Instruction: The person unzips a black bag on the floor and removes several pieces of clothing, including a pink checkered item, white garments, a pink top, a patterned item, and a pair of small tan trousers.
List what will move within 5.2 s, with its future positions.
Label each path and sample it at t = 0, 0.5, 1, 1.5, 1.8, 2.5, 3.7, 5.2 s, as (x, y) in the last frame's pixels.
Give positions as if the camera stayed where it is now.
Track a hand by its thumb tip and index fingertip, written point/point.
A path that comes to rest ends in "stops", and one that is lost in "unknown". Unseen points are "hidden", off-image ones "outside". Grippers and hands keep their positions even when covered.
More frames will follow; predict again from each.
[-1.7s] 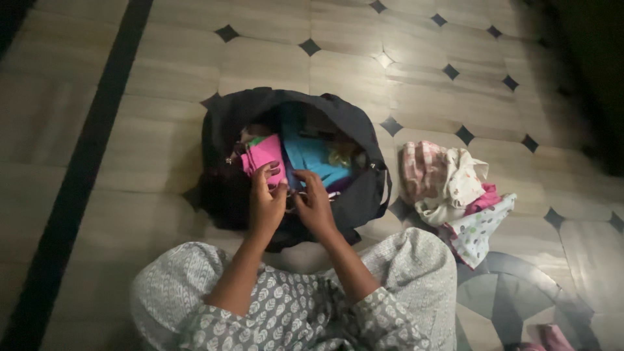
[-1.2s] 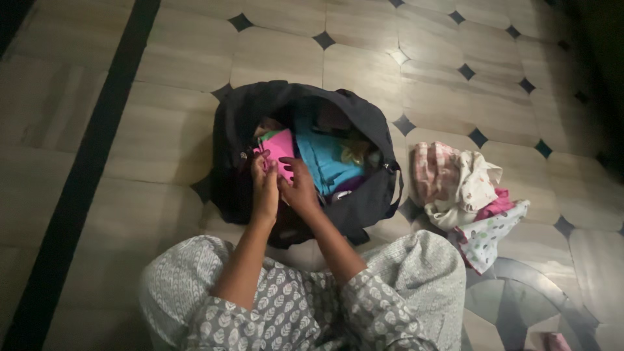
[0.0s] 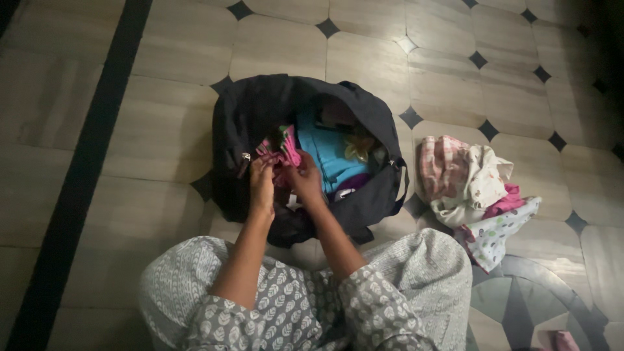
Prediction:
pink top with green trim: (282, 151) (296, 159) (319, 166) (334, 178) (346, 181) (494, 215) outside (513, 205)
left hand: (270, 161)/(273, 156) (284, 166)/(278, 157) (292, 172)/(286, 161) (306, 191)/(298, 165) (318, 205)/(312, 187) (406, 217)/(403, 184) (561, 267)/(557, 253) (467, 217)/(462, 204)
right hand: (288, 165)/(294, 150) (311, 163)/(315, 152) (338, 168)/(337, 152) (364, 195)/(363, 174) (382, 199)/(381, 180) (534, 216)/(537, 206) outside (463, 212)/(480, 210)

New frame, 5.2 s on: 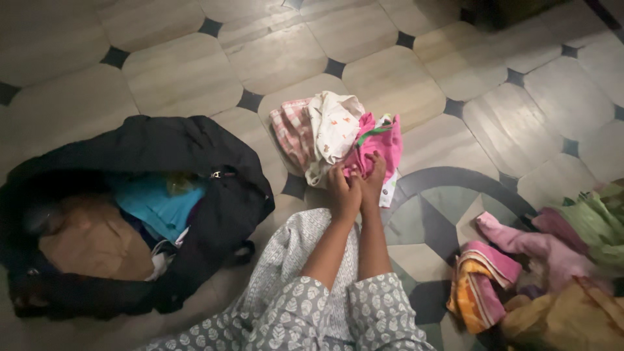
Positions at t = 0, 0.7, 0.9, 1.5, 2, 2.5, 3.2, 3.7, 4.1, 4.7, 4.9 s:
pink top with green trim: (376, 146) (374, 163) stops
small tan trousers: (96, 240) (96, 240) (96, 240) (96, 240) (96, 240) (96, 240) (106, 232) (123, 232) (129, 229) (135, 233) (135, 234)
left hand: (354, 174)/(344, 163) (333, 181)/(320, 170) (318, 185)/(306, 174) (239, 211)/(225, 196) (171, 245)/(155, 229) (124, 254)/(116, 239) (110, 250)/(102, 237) (116, 250)/(112, 239) (115, 250)/(113, 239) (118, 247)/(114, 236) (120, 248)/(115, 236)
right hand: (355, 167)/(368, 156) (341, 175)/(352, 159) (327, 179)/(336, 160) (258, 204)/(261, 183) (205, 222)/(204, 202) (161, 246)/(154, 229) (154, 246)/(148, 233) (167, 251)/(162, 231) (171, 252)/(174, 227) (168, 252)/(173, 233) (163, 258)/(164, 233)

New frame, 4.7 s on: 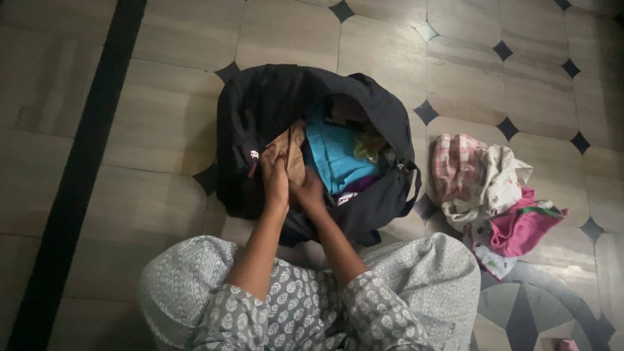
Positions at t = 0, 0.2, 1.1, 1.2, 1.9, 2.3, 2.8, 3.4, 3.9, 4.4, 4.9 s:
small tan trousers: (289, 150) (289, 151) (312, 158) (315, 160) (324, 165) (343, 177) (411, 186) (536, 244) (549, 255) (537, 219) (524, 210)
left hand: (280, 153)/(274, 143) (280, 154)/(274, 143) (288, 157)/(276, 149) (293, 154)/(297, 149) (304, 162)/(307, 153) (315, 176)/(318, 163) (367, 195)/(365, 176) (472, 251)/(459, 218) (490, 261)/(486, 255) (462, 232)/(459, 227) (454, 231)/(448, 228)
right hand: (290, 180)/(299, 168) (287, 182)/(295, 164) (325, 166)/(337, 144) (328, 169)/(341, 146) (351, 176)/(360, 154) (368, 188)/(379, 161) (431, 195)/(436, 180) (553, 256)/(570, 247) (547, 258)/(558, 255) (472, 225)/(496, 209) (494, 226)/(516, 218)

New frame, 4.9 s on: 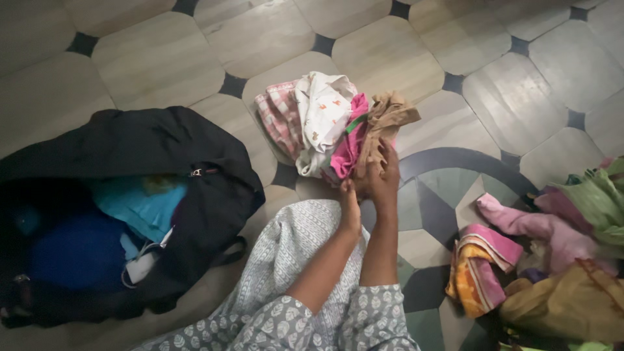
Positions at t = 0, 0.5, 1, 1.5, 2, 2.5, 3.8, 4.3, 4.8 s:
small tan trousers: (383, 129) (383, 138) (367, 156) stops
royal blue garment: (76, 253) (76, 253) (76, 253) (76, 253) (76, 253) (76, 253) (112, 241) (120, 247) (117, 244)
left hand: (349, 180)/(349, 175) (360, 195)/(346, 179) (318, 203)/(311, 183) (220, 218)/(216, 194) (143, 244)/(142, 220) (94, 246)/(101, 229) (102, 251)/(114, 239) (113, 246)/(117, 238) (118, 243)/(109, 239)
right hand: (369, 160)/(383, 139) (382, 159)/(391, 142) (325, 166)/(328, 147) (244, 196)/(240, 177) (179, 222)/(171, 207) (133, 243)/(121, 231) (143, 243)/(146, 214) (145, 230)/(153, 215) (142, 231)/(150, 230)

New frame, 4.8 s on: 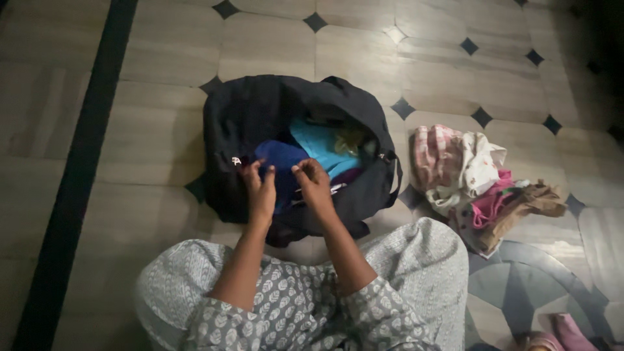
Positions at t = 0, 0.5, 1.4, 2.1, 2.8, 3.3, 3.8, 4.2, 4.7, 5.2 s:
royal blue garment: (282, 168) (351, 174) (585, 190) (497, 172) (503, 180) stops
left hand: (272, 168)/(263, 161) (275, 167)/(264, 158) (426, 211)/(416, 187) (473, 224)/(463, 196) (452, 203)/(445, 180) (380, 191)/(375, 172) (328, 193)/(320, 168) (294, 179)/(280, 159) (263, 167)/(247, 159) (262, 168)/(244, 166)
right hand: (296, 169)/(300, 172) (380, 166)/(383, 167) outside (484, 199)/(492, 187) (457, 193)/(467, 178) (387, 184)/(390, 170) (335, 183)/(335, 162) (298, 178)/(299, 160) (279, 173)/(281, 162) (271, 180)/(279, 165)

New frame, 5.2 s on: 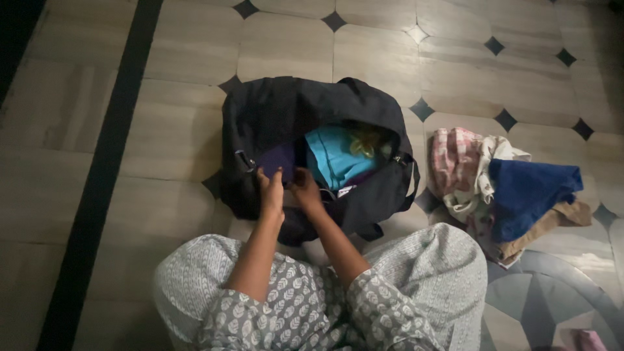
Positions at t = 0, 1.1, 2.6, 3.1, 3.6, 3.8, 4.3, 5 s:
dark purple garment: (277, 161) (278, 159) (359, 165) (410, 167) (506, 187) (542, 200) (622, 205) (532, 164)
left hand: (279, 171)/(261, 168) (286, 173)/(268, 168) (339, 208)/(312, 168) (357, 203)/(337, 168) (387, 200)/(394, 163) (401, 205)/(405, 163) (494, 184)/(496, 148) (473, 167)/(487, 142)
right hand: (287, 183)/(295, 167) (288, 173)/(289, 162) (402, 178)/(402, 156) (448, 202)/(454, 182) (522, 237)/(537, 218) (565, 242)/(578, 234) outside (523, 225)/(529, 223)

